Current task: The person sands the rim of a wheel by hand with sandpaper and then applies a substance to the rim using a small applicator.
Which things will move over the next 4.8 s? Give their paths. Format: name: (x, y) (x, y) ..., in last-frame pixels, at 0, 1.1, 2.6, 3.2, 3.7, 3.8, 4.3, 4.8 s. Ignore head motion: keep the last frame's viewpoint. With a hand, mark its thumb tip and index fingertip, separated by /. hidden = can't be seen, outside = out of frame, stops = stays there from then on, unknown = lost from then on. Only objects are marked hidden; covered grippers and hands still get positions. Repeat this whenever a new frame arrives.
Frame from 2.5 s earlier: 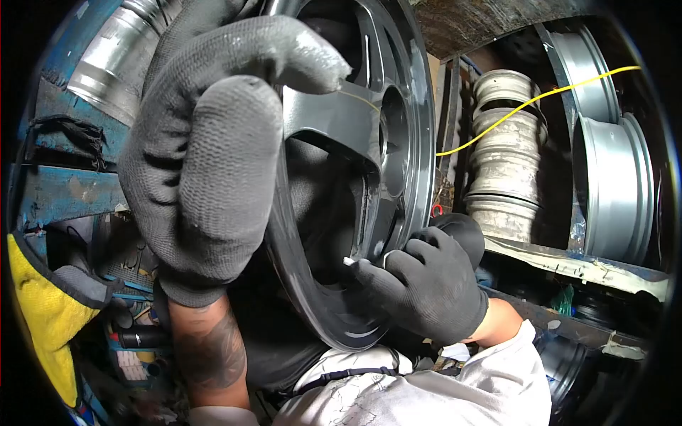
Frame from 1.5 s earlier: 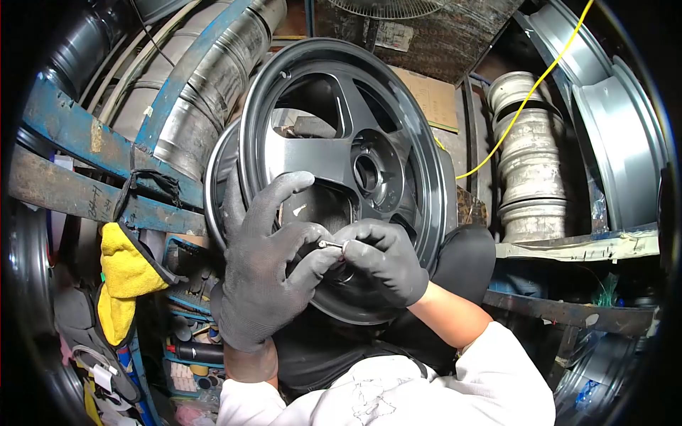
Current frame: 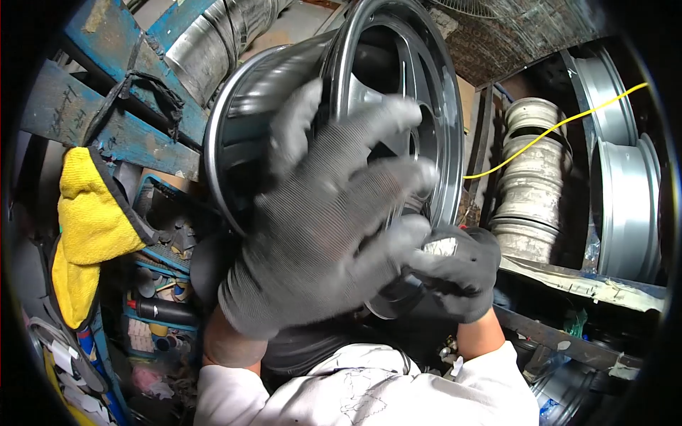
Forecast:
dark grey five-spoke wheel rim: (368, 149) (383, 140) (392, 144) (400, 146) (398, 143) (399, 143) (403, 145) (393, 142)
folded white pad: (439, 247) (416, 249) (410, 252) (419, 233) (414, 230) (415, 246) (431, 240) (418, 229)
left hand: (397, 218)/(408, 174) (383, 167)/(375, 109) (379, 165)/(372, 112) (376, 164)/(374, 108) (379, 167)/(375, 111) (380, 168)/(375, 114) (382, 173)/(374, 112) (388, 173)/(379, 109)
right hand: (423, 288)/(408, 256) (408, 273)/(394, 251) (406, 277)/(394, 254) (423, 263)/(393, 237) (410, 254)/(397, 233) (411, 269)/(395, 247) (427, 273)/(399, 237) (398, 264)/(391, 244)

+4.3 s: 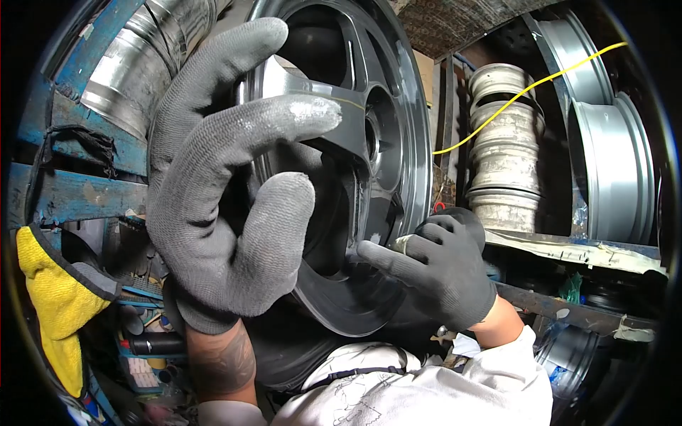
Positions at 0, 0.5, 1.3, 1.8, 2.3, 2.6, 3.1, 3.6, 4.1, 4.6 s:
dark grey five-spoke wheel rim: (341, 154) (324, 155) (326, 157) (319, 157) (320, 159) (319, 156) (340, 154) (363, 154) (344, 152) (325, 154)
folded white pad: (404, 242) (388, 231) (386, 226) (384, 238) (383, 240) (383, 240) (382, 239) (389, 227) (378, 237) (378, 234)
left hand: (315, 203)/(298, 115) (320, 205)/(303, 110) (318, 199)/(301, 112) (315, 200)/(304, 114) (301, 194)/(298, 118) (269, 187)/(277, 99) (222, 152)/(251, 70) (214, 157)/(266, 63) (214, 154)/(257, 59) (215, 138)/(259, 67)
right hand: (405, 277)/(367, 246) (372, 273)/(359, 254) (372, 269)/(360, 255) (366, 272)/(359, 257) (368, 274)/(360, 261) (387, 281)/(371, 258) (374, 276)/(366, 260) (379, 266)/(369, 249) (367, 270)/(363, 259) (383, 257)/(373, 240)

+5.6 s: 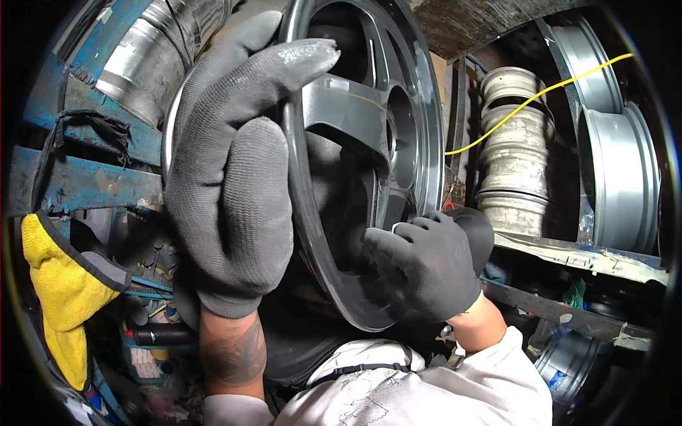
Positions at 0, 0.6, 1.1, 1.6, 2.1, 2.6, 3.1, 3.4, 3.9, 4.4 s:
folded white pad: (396, 226) (397, 246) (394, 237) (392, 227) hidden hidden hidden (397, 228) (400, 241) (403, 252)
left hand: (267, 124)/(302, 61) (240, 141)/(284, 52) (259, 134)/(297, 60) (259, 132)/(296, 66) (239, 163)/(304, 63) (251, 135)/(299, 61) (263, 127)/(299, 69) (254, 124)/(291, 64) (255, 134)/(298, 63) (247, 120)/(281, 57)
right hand: (388, 263)/(378, 244) (389, 271)/(379, 254) (394, 268)/(383, 243) (385, 261)/(372, 240) (385, 266)/(373, 248) (388, 261)/(372, 237) (392, 273)/(378, 247) (390, 263)/(377, 246) (394, 259)/(380, 234) (419, 268)/(377, 249)

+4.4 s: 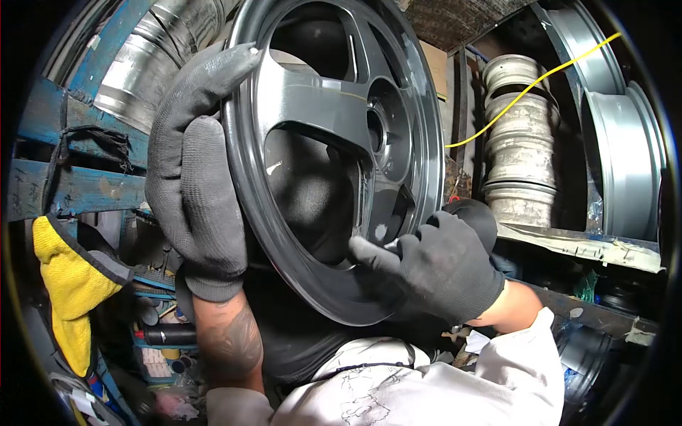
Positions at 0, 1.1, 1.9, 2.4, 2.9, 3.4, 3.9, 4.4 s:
small grey and yellow sandpaper piece: hidden (507, 157) (515, 96) (516, 95) (522, 102) (523, 112) (524, 113) (527, 107)
folded white pad: (391, 245) (515, 134) (542, 111) (551, 104) (531, 96) (533, 100) (529, 104) hidden
left hand: (203, 125)/(233, 64) (519, 203)/(485, 155) (520, 87)/(512, 83) (511, 90)/(504, 88) (536, 77)/(526, 57) (533, 88)/(524, 84) (525, 98)/(530, 93) (531, 90)/(536, 84)
right hand: (409, 261)/(364, 242) (476, 206)/(508, 210) (519, 121)/(515, 80) (525, 111)/(538, 90) (534, 103)/(520, 92) (537, 106)/(522, 95) (531, 105)/(518, 95) (530, 104)/(515, 92)

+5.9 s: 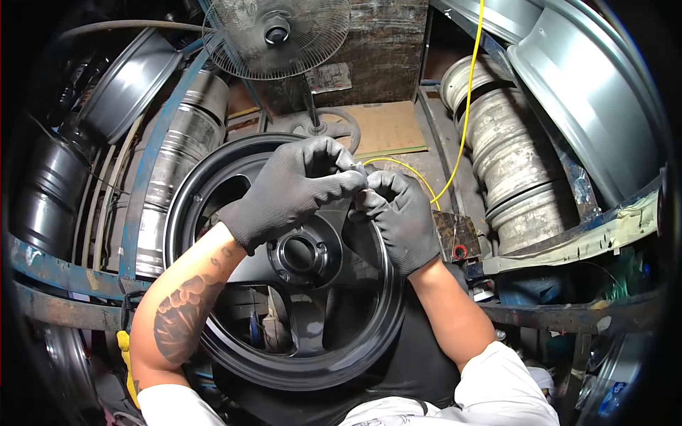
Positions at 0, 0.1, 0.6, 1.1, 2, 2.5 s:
dark grey five-spoke wheel rim: (288, 261) (288, 261) (288, 261) (287, 265) (320, 286) (320, 286)
small grey and yellow sandpaper piece: (361, 174) (360, 173) (322, 239) (292, 292) (289, 344) (293, 345)
folded white pad: hidden hidden hidden (293, 272) (306, 340) hidden
left hand: (357, 181)/(352, 176) (356, 180)/(350, 177) (341, 221)/(332, 201) (158, 285)/(183, 283) (166, 291)/(189, 288) (162, 288)/(189, 287)
right hand: (359, 194)/(361, 190) (356, 195)/(358, 188) (357, 217)/(348, 208) (299, 297)/(294, 287) (303, 353)/(292, 344) (308, 354)/(295, 348)

